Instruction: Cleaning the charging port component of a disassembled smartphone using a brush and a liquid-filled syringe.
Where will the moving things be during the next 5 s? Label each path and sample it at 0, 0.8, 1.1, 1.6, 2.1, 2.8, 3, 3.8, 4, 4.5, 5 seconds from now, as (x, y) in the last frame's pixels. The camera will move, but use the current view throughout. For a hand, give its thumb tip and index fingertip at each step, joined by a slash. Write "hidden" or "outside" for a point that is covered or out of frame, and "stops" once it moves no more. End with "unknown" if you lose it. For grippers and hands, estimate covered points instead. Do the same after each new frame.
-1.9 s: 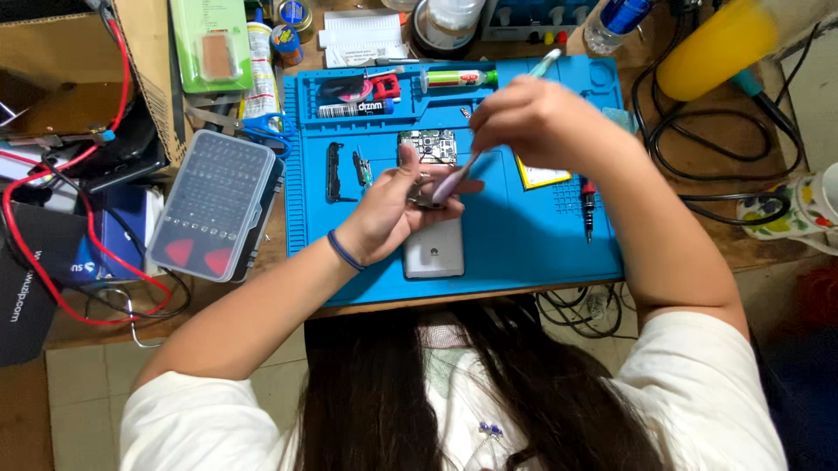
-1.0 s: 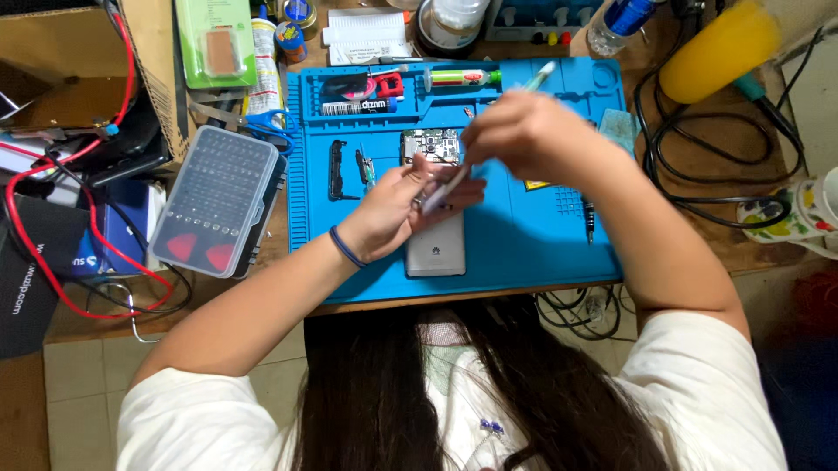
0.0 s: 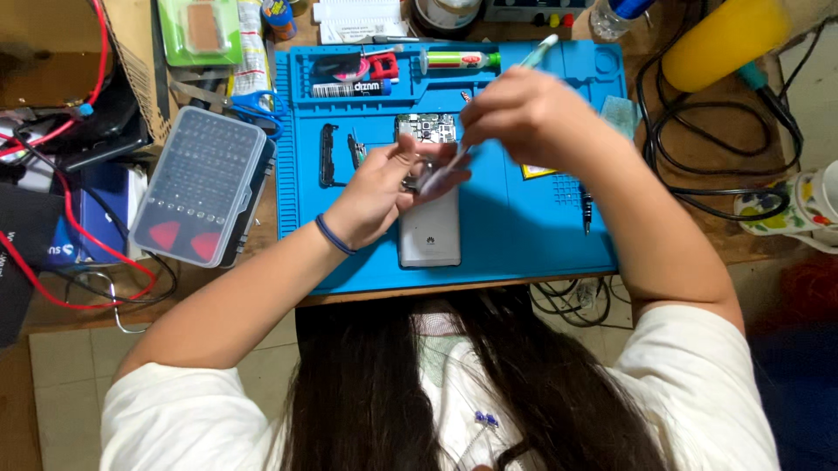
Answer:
small metal phone bracket: (420, 174) (418, 180) (418, 176) (420, 171) (418, 163) (351, 115) (350, 114) (361, 120) (358, 117) (359, 111) (300, 88)
purple, white and green toothbrush: (482, 120) (479, 129) (481, 129) (483, 131) (537, 134) (524, 158) stops
clear syringe with green needle hub: hidden hidden hidden hidden hidden (372, 203) (372, 203) (372, 203) (372, 203) (374, 194) (441, 91)
left hand: (417, 137)/(457, 149) (422, 145)/(458, 149) (413, 136)/(454, 147) (404, 130)/(452, 140) (394, 120)/(451, 130) (297, 81)/(366, 67) (303, 84)/(363, 69) (300, 82)/(377, 67) (298, 80)/(373, 63) (326, 86)/(373, 54) (231, 70)/(283, 38)
right hand: (482, 124)/(469, 143) (481, 124)/(471, 140) (481, 125)/(474, 142) (485, 131)/(474, 147) (535, 143)/(528, 152) (491, 238)/(425, 213) (496, 290)/(432, 279) (391, 251)/(367, 209) (382, 242)/(363, 212) (383, 228)/(369, 205) (470, 136)/(452, 107)

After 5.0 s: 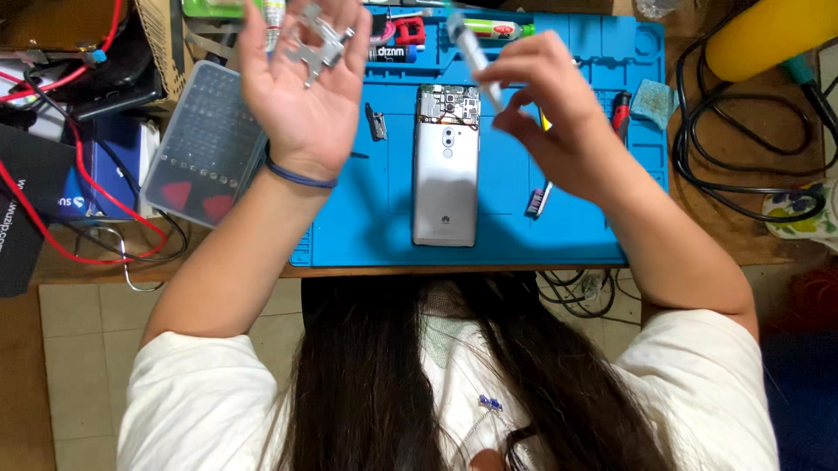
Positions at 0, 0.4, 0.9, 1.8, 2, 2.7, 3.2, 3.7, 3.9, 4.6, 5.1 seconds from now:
small metal phone bracket: (322, 46) (347, 62) (411, 106) (442, 124) (435, 121) (407, 106) (414, 114) (416, 118) stops
clear syringe with green needle hub: (474, 58) (506, 40) (489, 46) (471, 53) (471, 50) (510, 130) (523, 124) stops
left hand: (250, 20)/outside (283, 26)/outside (350, 51)/(439, 47) (383, 69)/(484, 92) (377, 66)/(472, 78) (369, 66)/(435, 49) (383, 71)/(446, 61) (388, 74)/(453, 63) (390, 74)/(454, 66) (373, 69)/(456, 71) (374, 69)/(458, 71)
right hand: (497, 112)/(482, 77) (504, 108)/(509, 55) (456, 144)/(478, 77) (456, 137)/(463, 81) (458, 138)/(464, 75) (574, 157)/(534, 139) (590, 138)/(551, 123) stops

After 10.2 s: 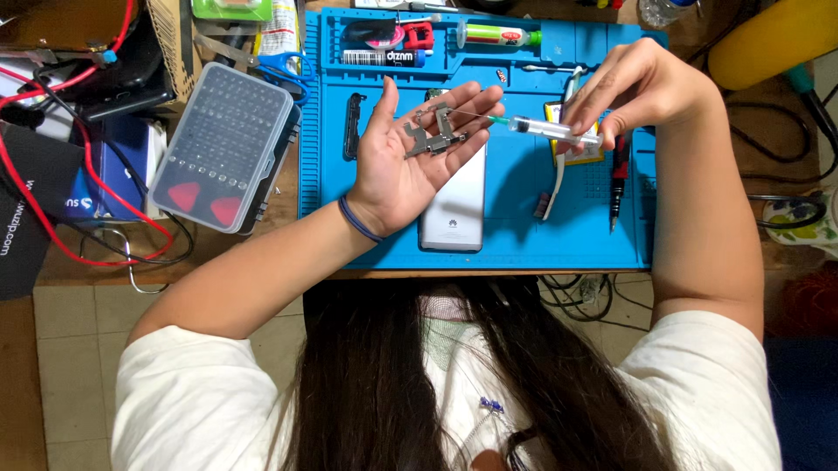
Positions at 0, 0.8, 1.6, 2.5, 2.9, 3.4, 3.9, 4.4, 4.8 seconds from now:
left hand: (388, 80)/(477, 86) (390, 80)/(477, 88) (399, 86)/(475, 93) (427, 102)/(477, 101) stops

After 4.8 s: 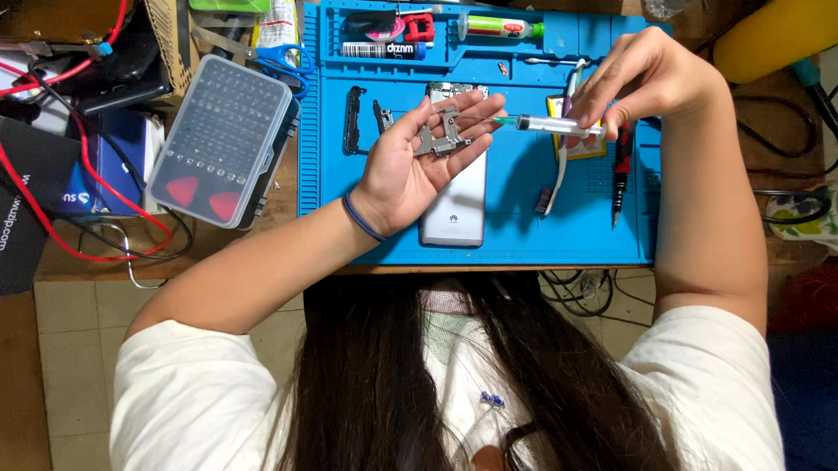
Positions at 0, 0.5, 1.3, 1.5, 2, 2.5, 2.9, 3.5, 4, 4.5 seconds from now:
small metal phone bracket: (444, 136) (444, 137) (418, 104) (410, 95) (401, 87) (409, 92) (412, 95) (410, 93) (410, 95) (421, 107)
purple, white and green toothbrush: (564, 144) (564, 144) (564, 144) (564, 144) (564, 144) (564, 144) (564, 144) (579, 134) (593, 137) (612, 133)
clear syringe with green needle hub: (555, 126) (556, 125) (500, 188) (505, 202) (446, 190) (398, 225) stops
left hand: (429, 97)/(481, 95) (429, 98)/(480, 96) (397, 65)/(450, 56) (391, 61)/(442, 48) (378, 50)/(433, 31) (386, 57)/(440, 41) (388, 58)/(444, 41) (382, 55)/(443, 35) (381, 56)/(442, 35) (394, 67)/(453, 50)
right hand: (614, 137)/(585, 121) (614, 136)/(587, 121) (550, 203)/(520, 198) (553, 217)/(522, 215) (474, 219)/(452, 209) (520, 181)/(543, 171) (538, 189)/(590, 187) (553, 170)/(587, 183) (572, 169)/(607, 185) (601, 156)/(639, 169)

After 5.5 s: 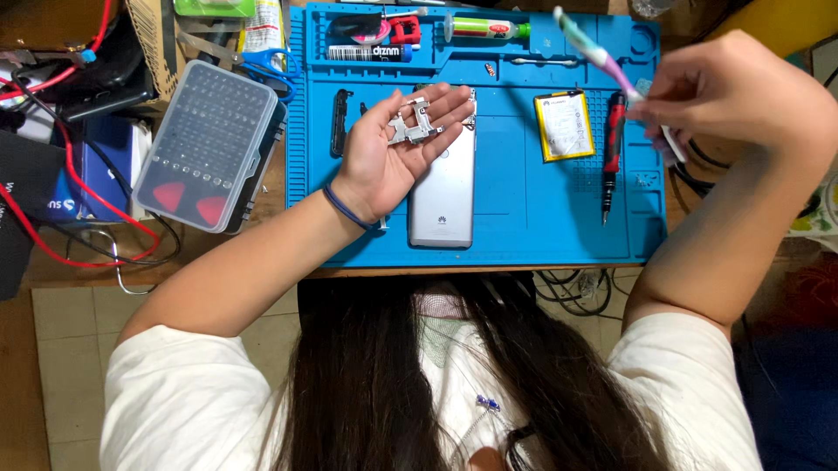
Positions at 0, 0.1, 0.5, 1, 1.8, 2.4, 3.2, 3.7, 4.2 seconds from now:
purple, white and green toothbrush: (625, 85) (608, 80) (538, 96) (602, 38) (581, 36) (560, 37) (529, 73) (534, 95) (513, 91)
left hand: (399, 89)/(449, 88) (399, 89)/(450, 88) (391, 76)/(451, 87) (390, 75)/(452, 88) (376, 71)/(451, 91) (370, 68)/(449, 86) (395, 77)/(442, 75) (394, 73)/(441, 72) (394, 73)/(442, 68)
right hand: (634, 119)/(654, 119) (625, 114)/(626, 94) (555, 99)/(536, 85) (585, 45)/(566, 57) (565, 40)/(596, 1) (587, 4)/outside (546, 82)/(567, 54) (551, 91)/(546, 90) (548, 89)/(503, 93)

